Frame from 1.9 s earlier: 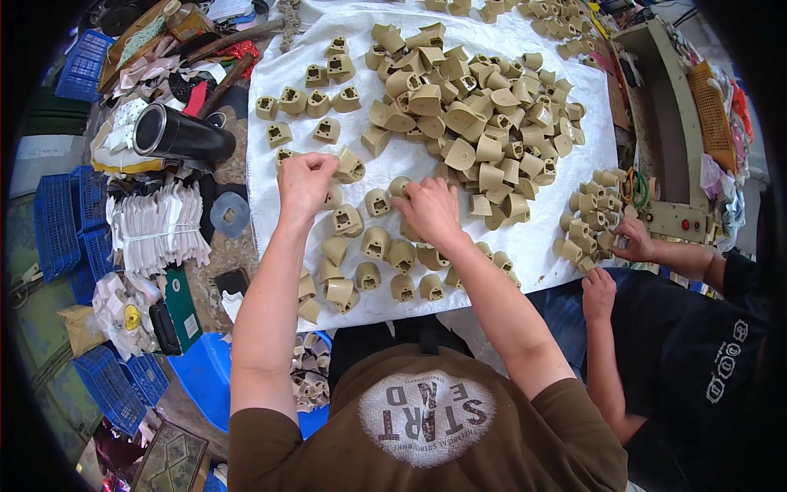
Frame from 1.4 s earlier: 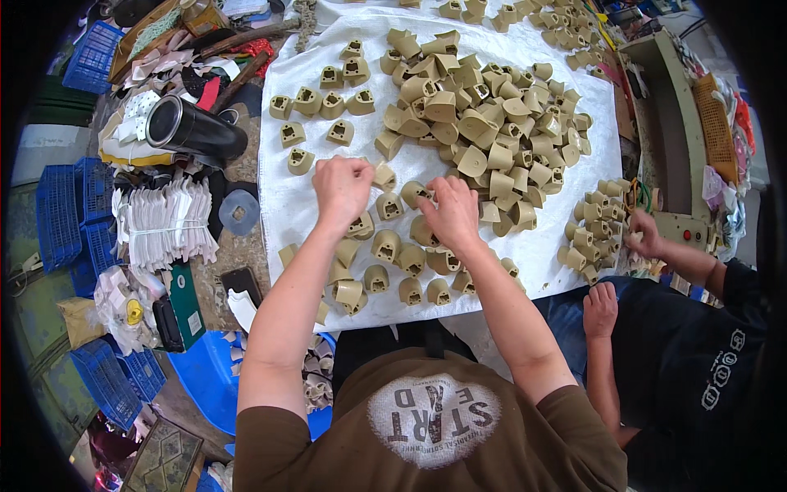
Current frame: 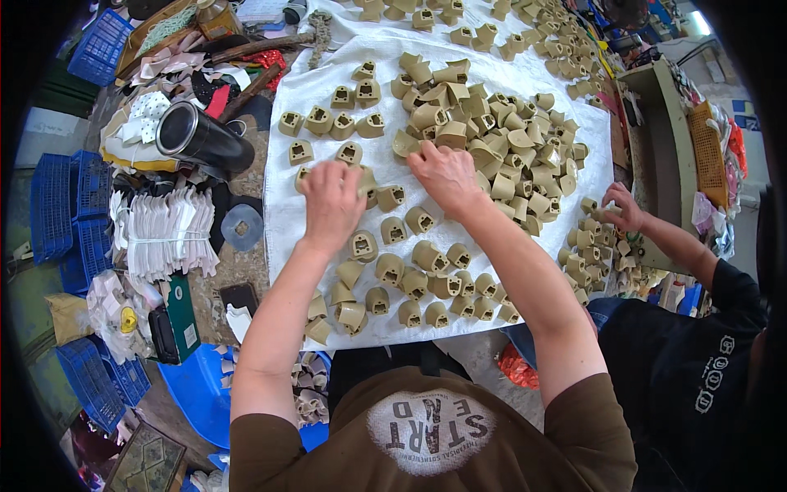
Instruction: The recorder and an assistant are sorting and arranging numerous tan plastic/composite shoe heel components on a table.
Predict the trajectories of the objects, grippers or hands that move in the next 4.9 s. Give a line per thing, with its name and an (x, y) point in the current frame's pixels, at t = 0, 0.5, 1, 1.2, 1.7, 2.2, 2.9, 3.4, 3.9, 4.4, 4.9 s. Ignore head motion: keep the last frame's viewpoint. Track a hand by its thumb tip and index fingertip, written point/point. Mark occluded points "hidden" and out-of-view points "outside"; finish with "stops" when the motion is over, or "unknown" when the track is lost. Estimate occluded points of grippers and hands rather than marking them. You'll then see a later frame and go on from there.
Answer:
tan plastic shoe heel: hidden hidden (418, 154) (439, 204) (423, 219) stops
tan plastic shoe heel: hidden hidden hidden hidden hidden hidden (478, 193) (422, 177) (424, 183) (427, 190) (429, 197)
tan plastic shoe heel: hidden hidden hidden hidden hidden (496, 213) (490, 186) (499, 168) (451, 207) (464, 256) (464, 256)
tan plastic shoe heel: hidden hidden hidden hidden hidden hidden hidden hidden (502, 214) (497, 214) (493, 200)
left hand: (360, 197)/(356, 172) (353, 207)/(359, 195) (374, 211)/(377, 204) (391, 206)/(392, 201) (397, 196)/(397, 191) (415, 194)/(414, 186) (461, 198)/(443, 190) (384, 187)/(375, 164) (382, 198)/(391, 187) (389, 194)/(394, 182) (434, 199)/(444, 186)
right hand: (424, 168)/(422, 163) (423, 158)/(413, 142) (429, 169)/(429, 151) (440, 219)/(444, 197) (438, 238)/(437, 227) (508, 199)/(509, 194) (502, 192)/(504, 186) (509, 181)/(513, 178) (407, 230)/(408, 223) (509, 226)/(511, 215) (499, 214)/(503, 209)

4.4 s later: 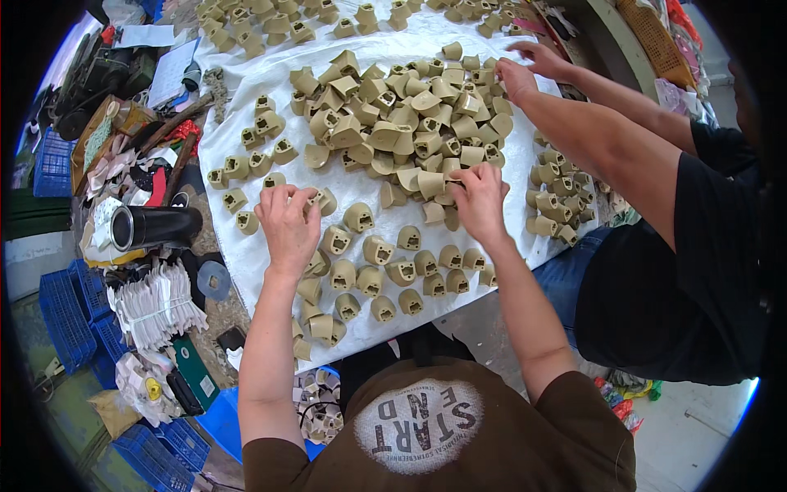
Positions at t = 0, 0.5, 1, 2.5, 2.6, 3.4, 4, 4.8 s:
tan plastic shoe heel: (432, 184) (425, 172) (446, 187) (431, 212) (431, 210) hidden hidden hidden
tan plastic shoe heel: hidden hidden hidden hidden hidden (412, 196) (441, 256) (431, 269)
left hand: (314, 208)/(314, 195) (358, 196)/(360, 180) (399, 140)/(397, 134) (352, 327)/(349, 316) (352, 328)/(349, 317) (372, 168)/(376, 146) (371, 139)/(364, 111) (377, 334)/(378, 321)
right hand: (448, 191)/(446, 179) (435, 183)/(438, 177) (453, 191)/(460, 188) (428, 225)/(428, 211) (428, 220)/(428, 206) (424, 193)/(423, 189) (443, 276)/(440, 271) (454, 290)/(454, 279)

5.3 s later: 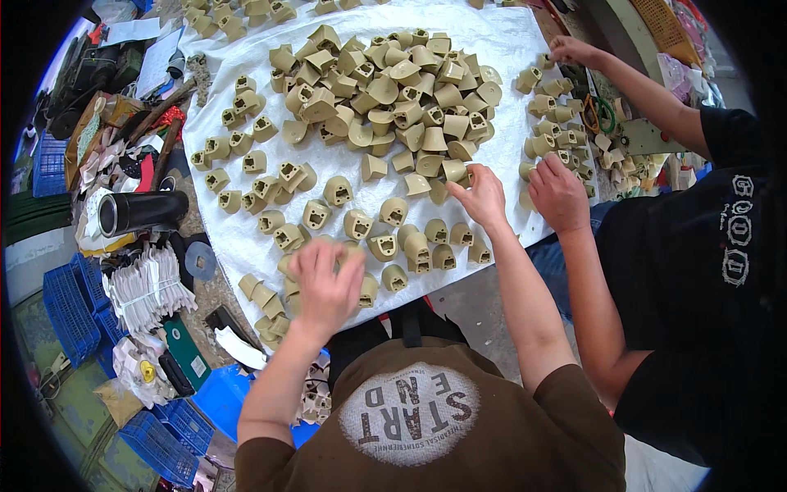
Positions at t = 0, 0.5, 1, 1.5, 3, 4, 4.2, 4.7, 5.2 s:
tan plastic shoe heel: (455, 171) (451, 227) (460, 233) (460, 233) (460, 233) hidden hidden hidden hidden
tan plastic shoe heel: hidden (415, 185) (415, 185) (415, 185) (413, 185) (429, 225) (442, 242) (462, 262) hidden
left hand: (356, 271)/(361, 257) (374, 183)/(374, 179) (370, 170)/(369, 167) (384, 261)/(375, 251) (408, 204)/(401, 185) (420, 240)/(416, 207) (436, 258)/(437, 225) (451, 272)/(465, 248) (447, 267)/(469, 249)
right hand: (450, 183)/(468, 170) (456, 244)/(467, 222) (454, 235)/(458, 221) (473, 189)/(474, 179) (446, 205)/(460, 190) (455, 277)/(461, 269) (451, 282)/(457, 273) (482, 255)/(479, 243) (479, 259)/(476, 253)

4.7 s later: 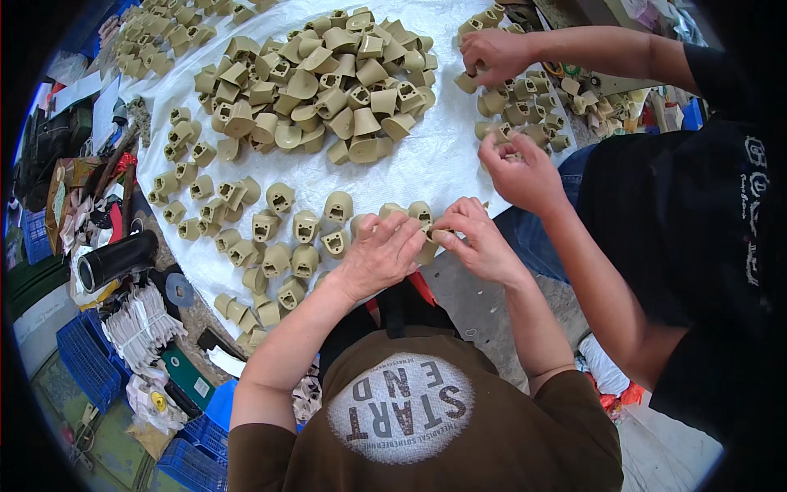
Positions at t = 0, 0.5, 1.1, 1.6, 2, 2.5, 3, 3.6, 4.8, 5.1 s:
tan plastic shoe heel: (397, 125) (397, 125) (397, 125) (397, 125) (401, 127) (465, 192) (443, 233) hidden hidden hidden
tan plastic shoe heel: hidden hidden hidden hidden hidden (362, 120) (319, 160) hidden hidden hidden
left hand: (411, 258)/(419, 232) (407, 253)/(424, 232) (373, 235)/(377, 204) (351, 183)/(347, 160) (376, 162)/(382, 149) (357, 153)/(359, 147) (315, 182)/(306, 176) (313, 189)/(311, 176) (318, 191)/(319, 187) (310, 191)/(304, 178)
right hand: (440, 236)/(436, 223) (442, 239)/(438, 233) (439, 214)/(436, 206) (425, 171)/(432, 156) (406, 140)/(420, 126) (473, 216)/(488, 195) (451, 260)/(457, 244) (359, 169)/(367, 156) (390, 164)/(403, 158) (376, 164)/(394, 155)

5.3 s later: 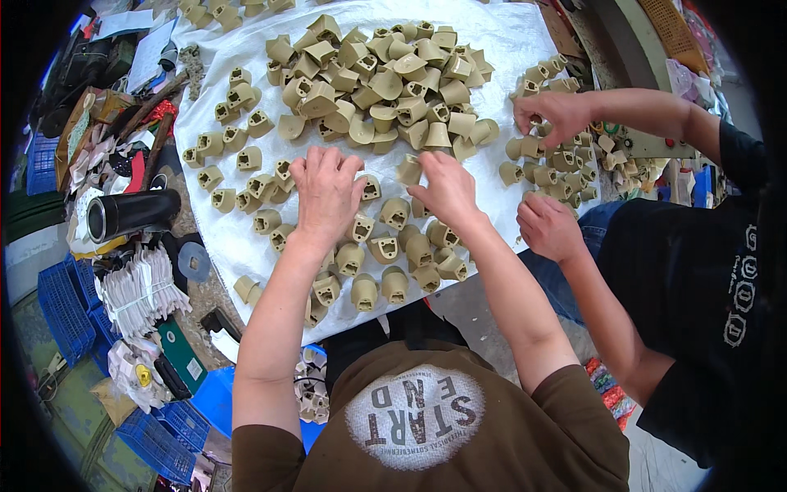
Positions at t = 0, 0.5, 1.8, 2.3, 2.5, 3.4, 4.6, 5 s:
tan plastic shoe heel: hidden hidden (440, 141) (433, 176) stops
left hand: (360, 184)/(359, 169) (357, 190)/(357, 175) (371, 152)/(374, 139) (368, 170)/(371, 156) (361, 173)/(364, 157) (341, 123)/(348, 107) (368, 196)/(368, 186) (355, 177)/(358, 169)
right hand: (414, 185)/(425, 164) (413, 180)/(410, 164) (454, 151)/(455, 136) (445, 190)/(444, 176) (447, 184)/(442, 174) (416, 125)/(434, 112) (419, 172)/(418, 155) (432, 143)/(428, 140)

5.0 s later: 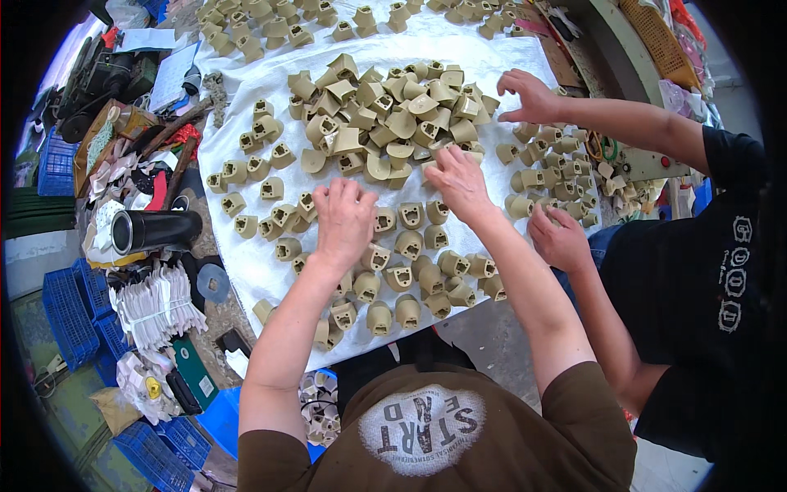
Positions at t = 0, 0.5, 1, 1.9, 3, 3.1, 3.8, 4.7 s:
tan plastic shoe heel: hidden hidden hidden (470, 184) (525, 247) (523, 249) hidden hidden
tan plastic shoe heel: hidden hidden hidden (378, 168) (378, 168) (378, 168) (378, 168) (397, 169)
left hand: (371, 211)/(373, 204) (369, 197)/(371, 189) (378, 201)/(380, 189) (368, 207)/(369, 193) (357, 219)/(361, 204) (357, 219)/(361, 205) (357, 204)/(359, 188) (372, 182)/(371, 176)
right hand: (440, 179)/(437, 177) (450, 237)/(448, 228) (457, 165)/(486, 157) (448, 251)/(457, 235) (520, 266)/(523, 267) (520, 268)/(522, 268) (478, 243)/(483, 227) (401, 169)/(413, 167)

